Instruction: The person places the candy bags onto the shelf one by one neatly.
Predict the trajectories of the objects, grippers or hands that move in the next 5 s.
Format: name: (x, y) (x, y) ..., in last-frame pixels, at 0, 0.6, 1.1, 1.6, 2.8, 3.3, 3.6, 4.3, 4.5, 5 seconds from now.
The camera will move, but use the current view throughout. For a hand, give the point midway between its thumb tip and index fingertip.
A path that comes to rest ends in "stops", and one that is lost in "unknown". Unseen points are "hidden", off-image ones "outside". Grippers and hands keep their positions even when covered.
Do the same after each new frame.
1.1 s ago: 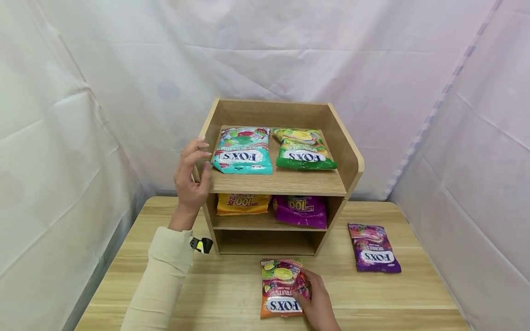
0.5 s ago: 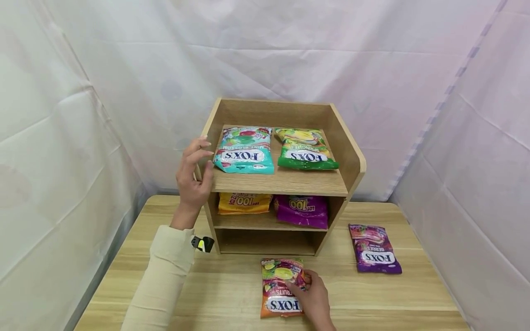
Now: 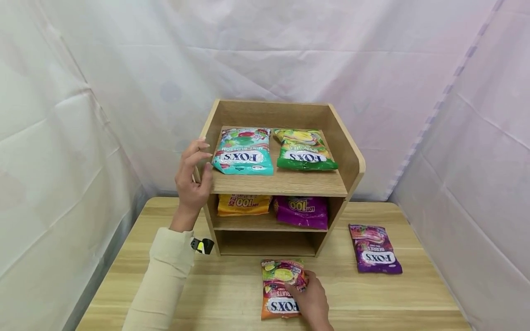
orange and red Fox's Fruits candy bag: (282, 289) (276, 289) (272, 289) (265, 285) (248, 243) (244, 243) (248, 242) (245, 237) (243, 235) (241, 233)
right hand: (296, 280) (293, 282) (292, 281) (284, 276) (268, 238) (253, 248) (248, 258) (247, 252) (247, 251) (244, 247)

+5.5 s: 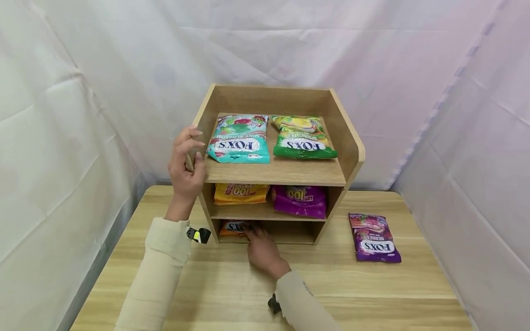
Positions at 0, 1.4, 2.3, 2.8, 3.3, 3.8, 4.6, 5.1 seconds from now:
purple Fox's Berries candy bag: (373, 237) (373, 237) (371, 238) (369, 240) (363, 244) (359, 247) (352, 254) (349, 259)
right hand: (246, 235) (364, 240) (370, 238) (366, 240) (359, 246) (356, 250) (347, 259) (343, 264)

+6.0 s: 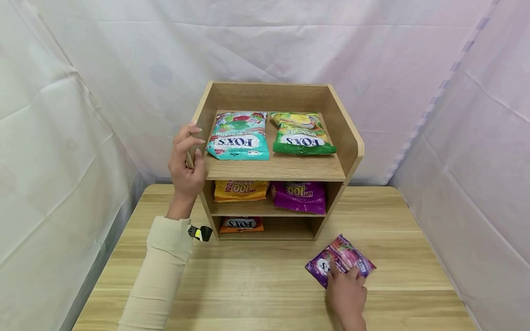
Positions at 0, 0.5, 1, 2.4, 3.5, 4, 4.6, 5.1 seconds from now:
purple Fox's Berries candy bag: (340, 264) (338, 268) (338, 272) (315, 279) (311, 281) (310, 281) (306, 282) (302, 280)
right hand: (332, 270) (336, 272) (356, 268) (333, 278) (327, 278) (326, 278) (323, 277) (319, 275)

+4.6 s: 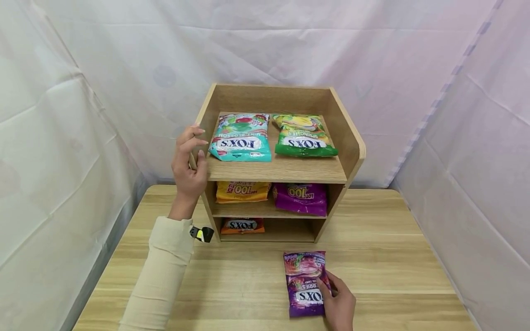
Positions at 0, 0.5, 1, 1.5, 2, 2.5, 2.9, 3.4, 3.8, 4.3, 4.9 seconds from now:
purple Fox's Berries candy bag: (306, 283) (303, 281) (300, 277) (295, 270) (295, 258) (293, 250) (292, 245) stops
right hand: (324, 278) (320, 276) (315, 270) (310, 262) (309, 250) (308, 242) (307, 238) (304, 233) (303, 238) (290, 257) (284, 259)

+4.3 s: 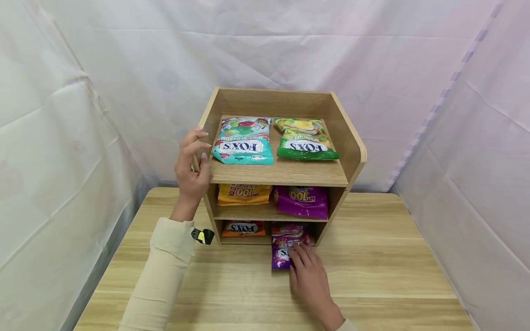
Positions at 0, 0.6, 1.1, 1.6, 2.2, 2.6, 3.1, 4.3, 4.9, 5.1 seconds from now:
purple Fox's Berries candy bag: (290, 246) (291, 247) (291, 245) (292, 240) (292, 237) (292, 236) (293, 239) (292, 229) stops
right hand: (291, 260) (285, 261) (282, 257) (284, 252) (287, 246) (286, 247) (287, 255) (287, 240) (285, 242) (284, 245)

